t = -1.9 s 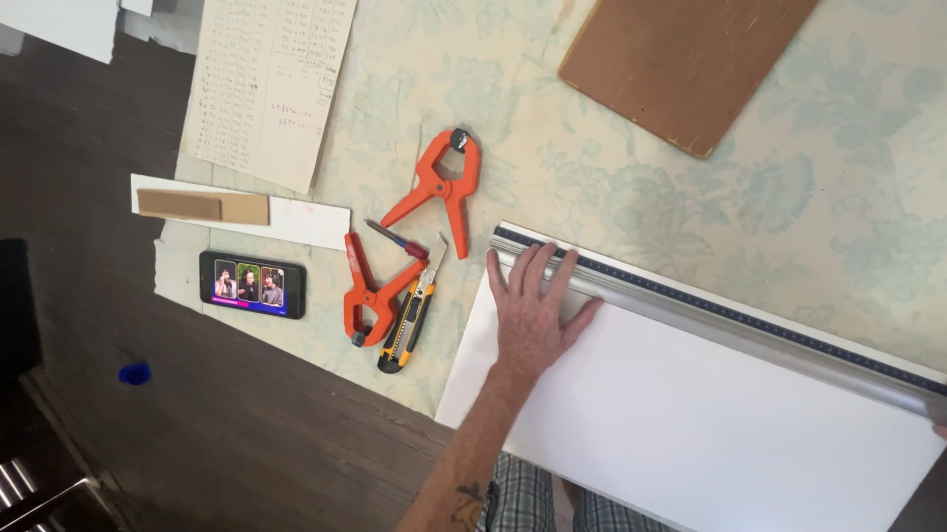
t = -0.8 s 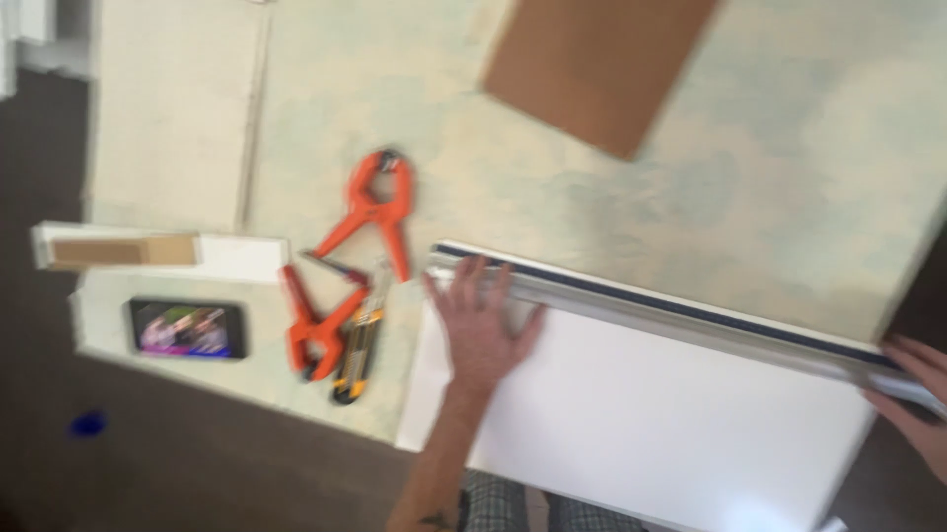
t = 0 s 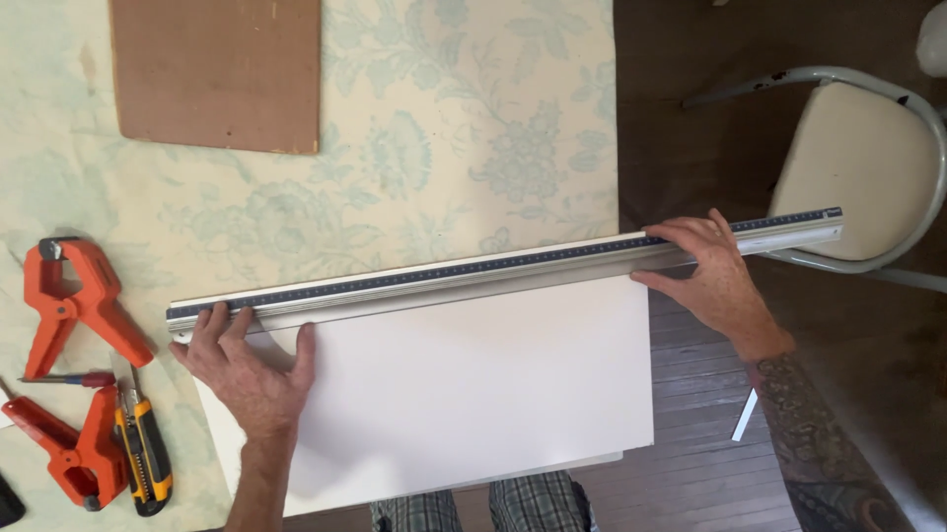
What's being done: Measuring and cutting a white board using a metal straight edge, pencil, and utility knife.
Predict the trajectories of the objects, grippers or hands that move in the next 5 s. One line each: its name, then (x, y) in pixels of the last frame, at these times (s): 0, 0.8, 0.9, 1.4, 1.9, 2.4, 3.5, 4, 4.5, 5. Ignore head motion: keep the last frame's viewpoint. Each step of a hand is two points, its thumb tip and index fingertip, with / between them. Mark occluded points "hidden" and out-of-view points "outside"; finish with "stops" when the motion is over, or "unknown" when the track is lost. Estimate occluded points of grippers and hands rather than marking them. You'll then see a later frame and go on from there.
long metal straight edge ruler: (506, 278) (512, 277) (512, 276) (433, 303) (370, 316) (439, 294) (516, 276) stops
red and blue pencil: (71, 380) (71, 380) (71, 380) (71, 380) (242, 365) (443, 347) (655, 221) (665, 224) (661, 229) (658, 229)
left hand: (306, 327)/(247, 315) (304, 329)/(249, 315) (302, 329)/(247, 315) (302, 339)/(261, 304) (281, 331)/(230, 311) (293, 332)/(228, 315) (315, 322)/(265, 308) stops
right hand: (636, 280)/(645, 234) (634, 278)/(645, 231) (634, 279)/(644, 231) (140, 419)/(110, 411) (38, 418)/(5, 418) (444, 374)/(441, 349) (631, 236)/(635, 231) (627, 235)/(622, 232) stops

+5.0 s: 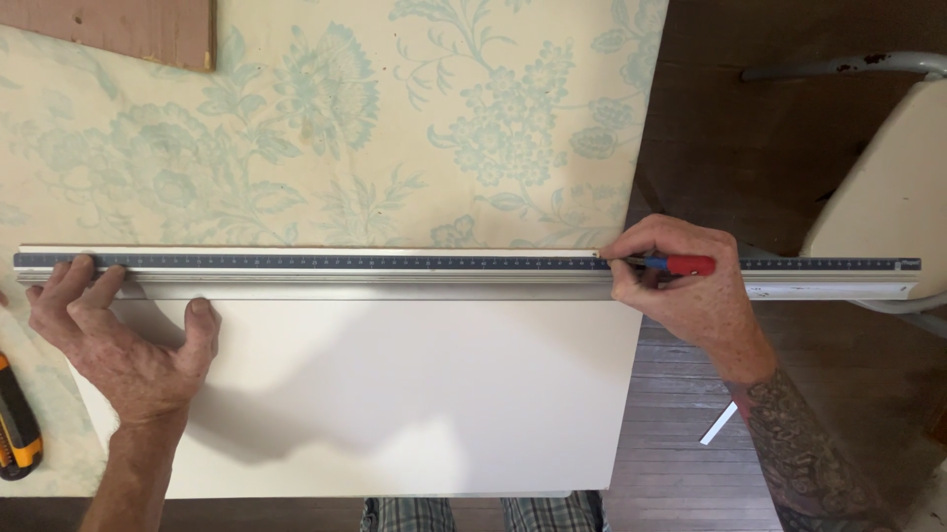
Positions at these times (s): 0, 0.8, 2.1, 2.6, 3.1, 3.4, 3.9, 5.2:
long metal straight edge ruler: (471, 276) (456, 304) (281, 529) (289, 530) (443, 422) outside (437, 508) (460, 502)
red and blue pencil: (657, 263) (689, 259) hidden hidden hidden (697, 396) (637, 373) (634, 371)
left hand: (194, 302)/(121, 277) (194, 302)/(116, 277) (234, 392)/(140, 371) (236, 391)/(145, 370) (235, 392)/(144, 373) (212, 412)/(130, 387) (223, 403)/(148, 378) (224, 407)/(151, 380)
right hand: (610, 263)/(602, 258) (638, 254)/(624, 249) unknown

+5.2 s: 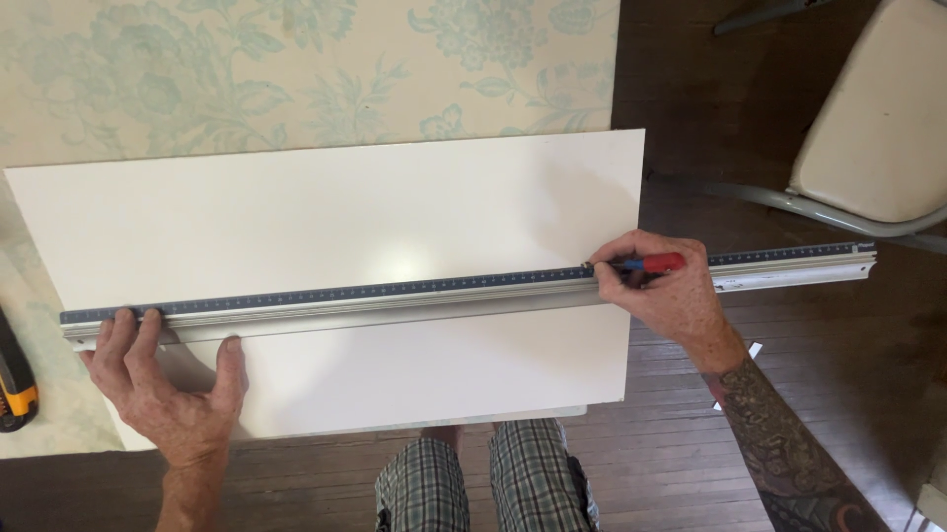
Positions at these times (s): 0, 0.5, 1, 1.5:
long metal straight edge ruler: (473, 296) (460, 314) (326, 326) (326, 326)
red and blue pencil: (636, 265) (727, 261) (664, 393) (651, 335)
large white board: (355, 293) (355, 293) (367, 300) (348, 218)
left hand: (230, 340)/(154, 314) (229, 343)/(150, 318) (159, 391)/(82, 384) (112, 317)/(32, 304)
right hand: (597, 266)/(594, 263) (684, 252)/(665, 240) (649, 361)/(647, 346) (636, 304)/(637, 290)

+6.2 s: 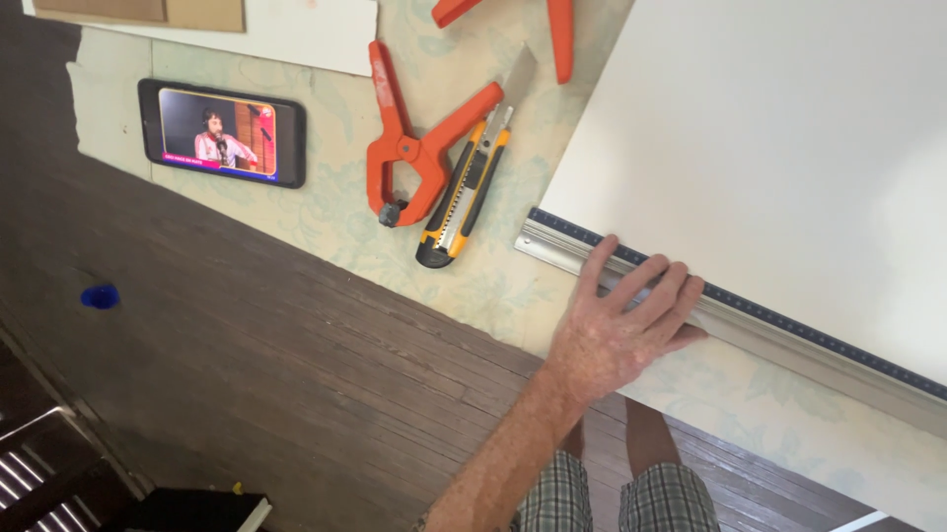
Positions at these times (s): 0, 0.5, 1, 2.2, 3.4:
long metal straight edge ruler: (873, 378) (900, 395) (907, 404) (858, 390) (862, 392)

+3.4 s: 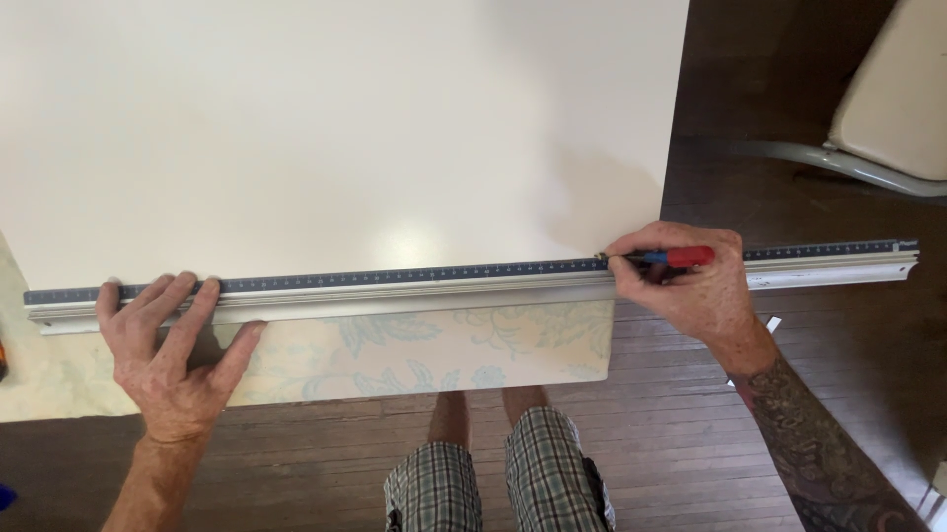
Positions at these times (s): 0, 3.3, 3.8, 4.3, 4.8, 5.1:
long metal straight edge ruler: (476, 287) (283, 383) (298, 383) (438, 321) (464, 319) (466, 313)
red and blue pencil: (657, 257) hidden hidden hidden (639, 300) (629, 301)
left hand: (264, 322)/(214, 290) (248, 355)/(218, 324) (255, 351)/(217, 319) (245, 356)/(224, 320) (242, 350)/(217, 319) (240, 349)/(213, 317)

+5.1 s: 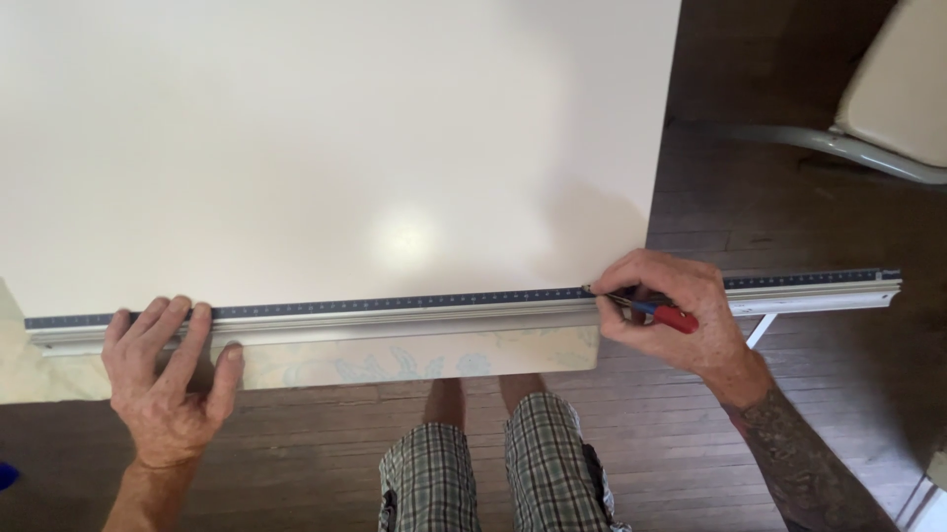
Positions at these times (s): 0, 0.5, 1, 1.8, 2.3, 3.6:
long metal straight edge ruler: (471, 312) (467, 308) (467, 306) (467, 309) (503, 341) outside
red and blue pencil: (644, 306) (641, 297) (646, 294) (753, 285) (768, 352) (86, 12)
left hand: (235, 347)/(208, 314) (239, 339)/(210, 307) (242, 336)/(213, 304) (237, 346)/(203, 303) (220, 491)/(134, 475) outside
right hand: (599, 301)/(595, 297) (594, 290)/(592, 288) (597, 285)/(596, 284) (708, 273)/(692, 249) (689, 362)/(707, 327) (76, 131)/outside

